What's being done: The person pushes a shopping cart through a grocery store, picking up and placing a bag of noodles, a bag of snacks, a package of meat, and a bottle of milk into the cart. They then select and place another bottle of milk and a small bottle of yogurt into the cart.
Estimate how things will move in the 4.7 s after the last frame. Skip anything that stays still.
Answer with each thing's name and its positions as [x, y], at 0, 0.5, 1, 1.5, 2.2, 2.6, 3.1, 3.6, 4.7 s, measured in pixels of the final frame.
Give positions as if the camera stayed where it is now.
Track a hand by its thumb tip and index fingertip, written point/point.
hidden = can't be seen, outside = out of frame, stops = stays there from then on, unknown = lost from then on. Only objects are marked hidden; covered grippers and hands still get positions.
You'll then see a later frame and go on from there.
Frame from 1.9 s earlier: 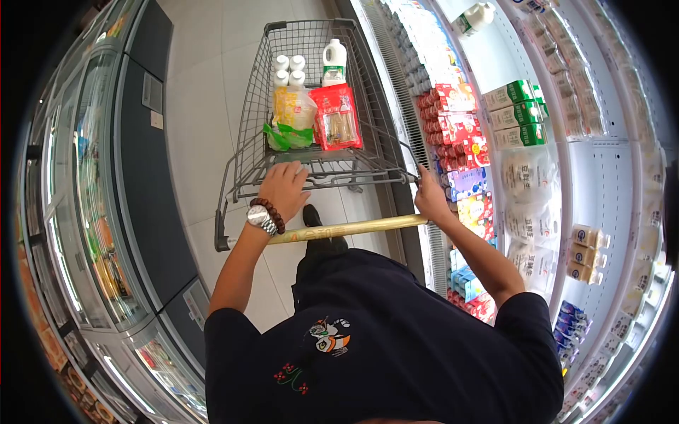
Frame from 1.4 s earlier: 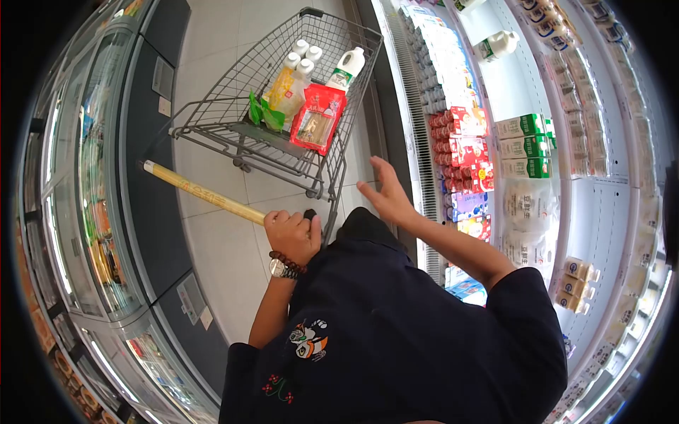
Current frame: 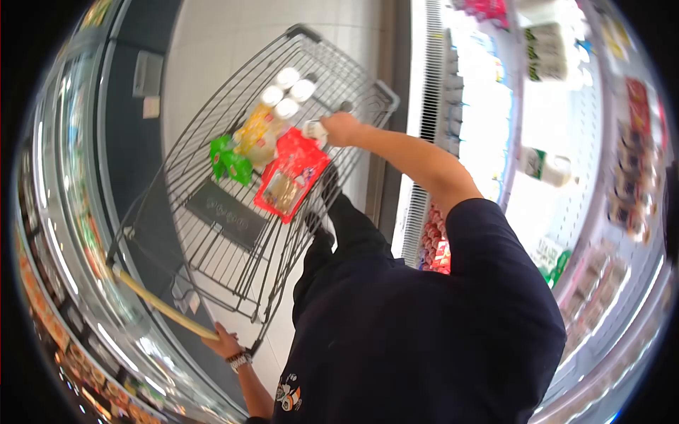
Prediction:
gray wire shopping cart: [249, 185] [253, 222] [258, 238] [261, 220] [268, 215] [277, 212] [293, 227] [278, 285] [294, 334]
large milk jug with green label: [316, 132] [479, 295] [528, 282] [538, 251] [541, 256] [535, 245] [528, 247] stops
left hand: [215, 322]/[209, 329] [218, 335]/[208, 329] [222, 341]/[210, 334] [224, 343]/[213, 336] [230, 345]/[217, 338] [237, 347]/[222, 340] [252, 355]/[243, 345] [174, 306]/[170, 310] [287, 353]/[273, 331]
right hand: [330, 138]/[325, 125] [503, 289]/[512, 274] [540, 283]/[549, 270] [554, 246]/[564, 236] [546, 247]/[556, 240] [523, 242]/[531, 243] [505, 247]/[514, 249] [356, 365]/[365, 342] [354, 370]/[370, 349]

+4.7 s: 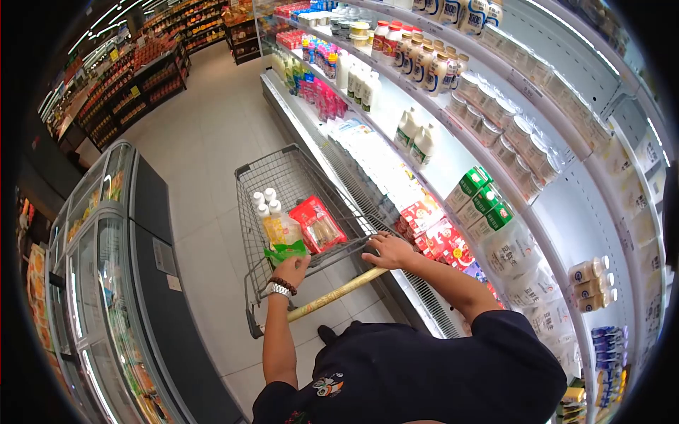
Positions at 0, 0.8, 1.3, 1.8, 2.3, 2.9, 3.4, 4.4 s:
gray wire shopping cart: [302, 233] [302, 223] [299, 221] [298, 223] [294, 220] [280, 216] [266, 215] [258, 202]
left hand: [307, 257]/[299, 265] [325, 253]/[316, 264] [323, 252]/[315, 270] [323, 255]/[313, 268] [318, 255]/[309, 267] [304, 253]/[296, 264] [294, 242]/[288, 255] [282, 223]/[278, 231]
right hand: [366, 256]/[371, 244] [342, 231]/[352, 235] [343, 229]/[354, 235] [345, 228]/[354, 235] [339, 229]/[349, 237] [326, 227]/[336, 235] [317, 247]/[315, 233] [312, 223]/[308, 217]

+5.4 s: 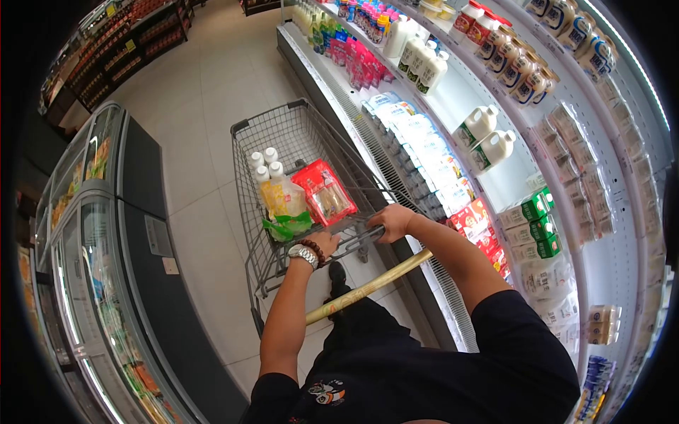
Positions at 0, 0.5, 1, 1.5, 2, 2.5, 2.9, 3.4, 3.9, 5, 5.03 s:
gray wire shopping cart: [308, 201] [309, 202] [303, 212] [306, 205] [306, 202] [307, 201] [307, 200] [301, 202] [299, 180] [267, 122] [265, 120]
left hand: [338, 236]/[327, 242] [339, 235]/[329, 244] [340, 236]/[328, 246] [340, 236]/[328, 244] [339, 235]/[328, 242] [340, 234]/[328, 242] [340, 233]/[328, 240] [339, 225]/[328, 235] [334, 209]/[323, 220] [291, 146]/[283, 159] [289, 143]/[281, 157]
right hand: [380, 240]/[371, 228] [381, 240]/[372, 228] [379, 239]/[369, 228] [380, 240]/[372, 227] [381, 239]/[372, 227] [381, 237]/[372, 226] [382, 235]/[372, 225] [377, 227]/[367, 216] [373, 212]/[364, 200] [327, 149]/[320, 141] [325, 146]/[319, 139]

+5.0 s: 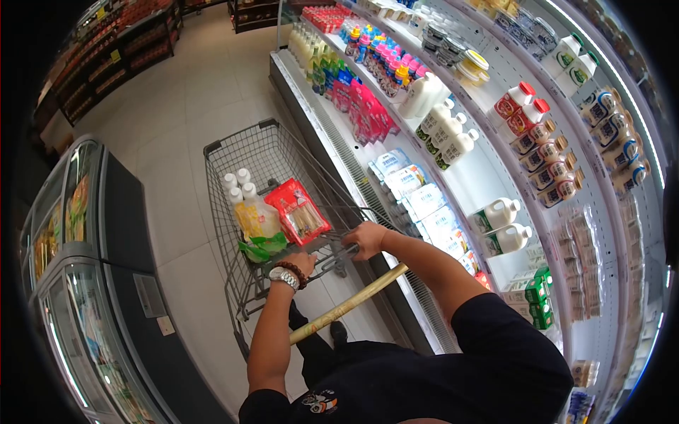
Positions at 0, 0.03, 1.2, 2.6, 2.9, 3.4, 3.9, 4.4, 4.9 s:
gray wire shopping cart: [282, 218] [280, 216] [257, 127] [248, 45] [247, 33] [248, 55] [246, 51] [252, 55] [254, 96]
small white yogurt bottle: [243, 177] [243, 177] [243, 177] [243, 177] [243, 177] [243, 177] [243, 177] [243, 177] [246, 53]
left hand: [315, 255]/[304, 265] [313, 252]/[302, 262] [268, 151]/[260, 162] [214, 65]/[218, 67] [217, 64]/[221, 68] [204, 60]/[207, 59] [204, 51]/[204, 55] [231, 39]/[233, 39] [238, 65]/[245, 66]
right hand: [355, 259]/[346, 246] [353, 255]/[344, 243] [302, 161]/[298, 154] [293, 66]/[298, 63] [278, 57]/[305, 42] [284, 74]/[305, 77] [278, 65]/[304, 66] [278, 60]/[301, 63] [263, 78]/[270, 84]

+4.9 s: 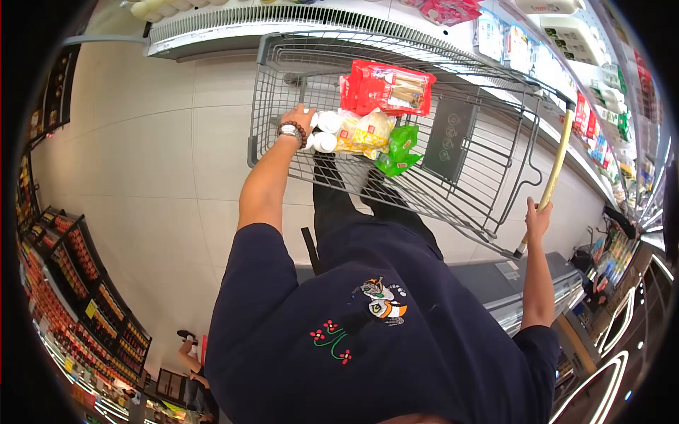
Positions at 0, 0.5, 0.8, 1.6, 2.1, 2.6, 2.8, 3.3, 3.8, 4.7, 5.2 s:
gray wire shopping cart: [403, 127] [408, 125] [429, 121] [484, 115] [489, 117] [442, 120] [428, 119] [427, 118] [449, 117] [470, 120] [434, 125]
small white yogurt bottle: [310, 119] [320, 59] outside hidden hidden hidden hidden hidden hidden hidden hidden
small white yogurt bottle: [330, 122] [330, 122] [330, 122] [330, 122] [330, 122] [330, 122] [345, 101] [348, 87] hidden hidden hidden
left hand: [311, 128]/[311, 113] [300, 31]/[298, 35] outside unknown
right hand: [530, 198]/[542, 200] [532, 197]/[539, 204] [546, 199]/[542, 206] [552, 205]/[549, 212] [552, 205]/[549, 212] [543, 195]/[540, 202] [539, 194]/[536, 202] [541, 194]/[539, 203] [545, 201]/[544, 212] [546, 202]/[545, 212] [543, 197]/[540, 207]

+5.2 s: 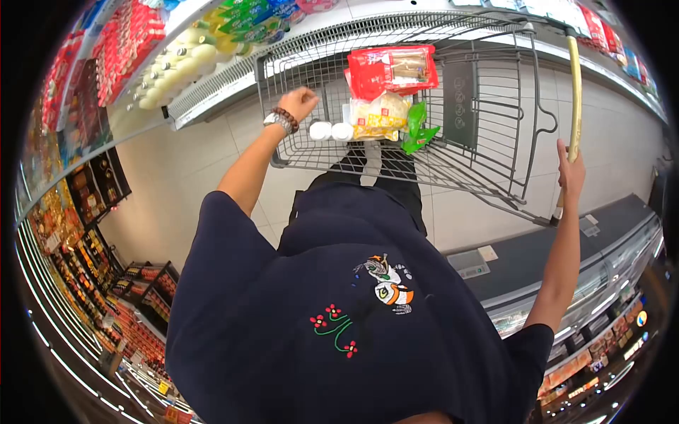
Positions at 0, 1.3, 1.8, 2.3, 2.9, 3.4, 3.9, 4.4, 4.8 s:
gray wire shopping cart: [412, 106] [412, 99] [422, 92] [421, 82] [421, 86] [420, 90] [411, 106] stops
small white yogurt bottle: [343, 131] [343, 131] [343, 131] [343, 131] [343, 131] [343, 131] [343, 131] [348, 127] [320, 85]

